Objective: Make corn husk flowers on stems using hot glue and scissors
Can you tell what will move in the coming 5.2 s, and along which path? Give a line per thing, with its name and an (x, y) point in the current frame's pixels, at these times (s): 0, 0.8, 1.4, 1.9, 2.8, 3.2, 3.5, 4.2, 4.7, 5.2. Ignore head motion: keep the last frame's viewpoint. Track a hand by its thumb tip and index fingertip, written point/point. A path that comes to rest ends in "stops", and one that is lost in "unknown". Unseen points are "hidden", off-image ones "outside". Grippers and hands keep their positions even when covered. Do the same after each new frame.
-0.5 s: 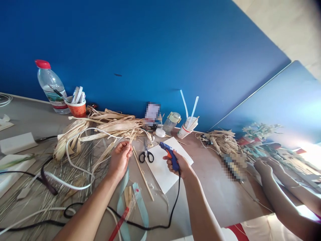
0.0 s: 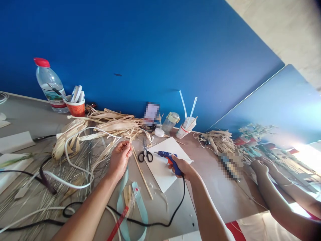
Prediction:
blue hot glue gun: (171, 160) (166, 155) stops
thin stem with corn husk bud: (131, 141) (133, 141) (141, 147) (142, 147) (143, 148) (143, 148) (145, 150) (146, 149) (148, 149) (149, 153)
left hand: (132, 144)/(130, 144) (135, 145)/(133, 144) (141, 149)/(140, 149) (143, 150)/(140, 150) (138, 149)/(135, 148) (138, 151)/(137, 150) (141, 152)/(141, 150) (142, 151)/(142, 153) (144, 153)/(144, 155) (145, 155)/(146, 158)
right hand: (172, 154)/(169, 165) (146, 150)/(143, 149) (142, 149)/(141, 149) (143, 149)/(143, 150) (147, 148)/(148, 155) (154, 144)/(147, 147) (149, 146)/(147, 151) (153, 145)/(152, 147) (152, 149)/(152, 148) (152, 149)/(153, 155)

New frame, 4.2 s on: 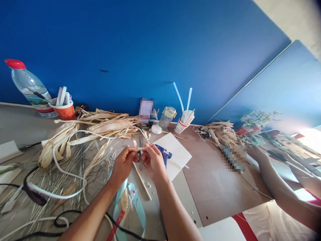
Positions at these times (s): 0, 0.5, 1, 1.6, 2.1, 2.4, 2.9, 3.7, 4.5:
thin stem with corn husk bud: (140, 149) (142, 149) (144, 153) (151, 144) (140, 149) (139, 150) stops
left hand: (136, 151)/(137, 153) (138, 154)/(140, 156) (139, 156)/(141, 158) (129, 150)/(131, 147) (136, 154)/(139, 152) (135, 153)/(137, 152) (134, 152)/(135, 152) stops
right hand: (146, 145)/(146, 147) (146, 149)/(146, 148) (146, 149)/(147, 155) (155, 143)/(153, 147) (145, 149)/(142, 155) (143, 150)/(142, 158) (140, 151)/(138, 156) (137, 153)/(133, 156) (143, 149)/(142, 155)

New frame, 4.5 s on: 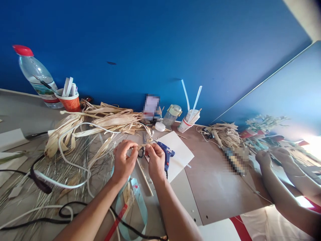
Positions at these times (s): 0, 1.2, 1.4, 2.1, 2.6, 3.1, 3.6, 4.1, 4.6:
left hand: (136, 148)/(138, 149) (133, 143)/(135, 144) (136, 146)/(138, 146) (144, 148)/(144, 148) (141, 146)/(140, 146) (141, 148)/(142, 148) (140, 148)/(142, 148) stops
right hand: (148, 145)/(147, 151) (149, 144)/(143, 144) (148, 147)/(143, 144) (143, 148)/(147, 137) (149, 147)/(150, 141) (146, 147)/(148, 148) (147, 147)/(148, 148) (153, 145)/(151, 146) (162, 143)/(160, 143)

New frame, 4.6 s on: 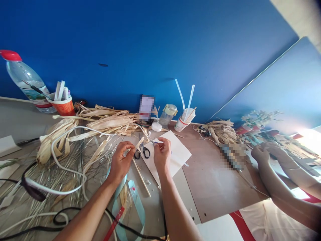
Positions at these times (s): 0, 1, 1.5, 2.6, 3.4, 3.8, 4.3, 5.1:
thin stem with corn husk bud: (139, 144) (134, 144) (135, 145) (142, 150) (140, 148) (141, 151) (134, 145) (130, 142)
left hand: (134, 148)/(134, 149) (134, 146)/(133, 147) (137, 147)/(135, 148) (135, 151)/(138, 153) (133, 151)/(137, 152) (135, 152)/(139, 153) (129, 147)/(131, 147) (127, 145)/(126, 145)
right hand: (157, 143)/(156, 143) (143, 143)/(139, 147) (143, 144)/(142, 144) (146, 147)/(145, 154) (145, 151)/(142, 153) (147, 152)/(145, 156) (160, 145)/(158, 148) (143, 149)/(143, 153)

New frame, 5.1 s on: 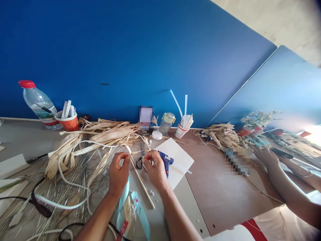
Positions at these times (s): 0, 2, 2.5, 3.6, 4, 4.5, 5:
thin stem with corn husk bud: (131, 153) (133, 154) (120, 150) (116, 150) (118, 149) (123, 149) (135, 156)
small corn husk piece: (127, 207) (127, 207) (127, 207) (127, 207) (128, 212) (138, 168) (138, 168)
right hand: (144, 159)/(145, 163) (140, 159)/(139, 156) (145, 158)/(144, 163) (135, 183)/(134, 188) (127, 202)/(129, 199) (144, 162)/(146, 165) (143, 162)/(143, 153)

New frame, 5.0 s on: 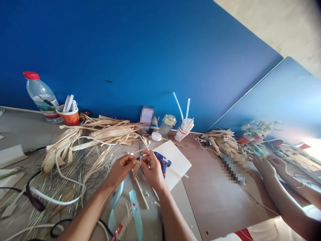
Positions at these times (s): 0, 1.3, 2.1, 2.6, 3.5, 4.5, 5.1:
thin stem with corn husk bud: (133, 155) (127, 151) (130, 152) (134, 155) (130, 151) (127, 150) (119, 152)
small corn husk piece: (136, 168) (143, 162) (139, 162) (141, 161) (137, 166) (136, 165) (130, 167)
left hand: (138, 160)/(137, 163) (135, 156)/(132, 162) (137, 158)/(132, 163) (140, 162)/(136, 165) (138, 160)/(135, 161) (136, 158)/(131, 161) (133, 156)/(130, 158)
right hand: (141, 163)/(142, 153) (146, 156)/(145, 161) (141, 160)/(140, 160) (142, 158)/(144, 162) (138, 160)/(138, 163) (138, 167)/(141, 164) (143, 162)/(142, 159)

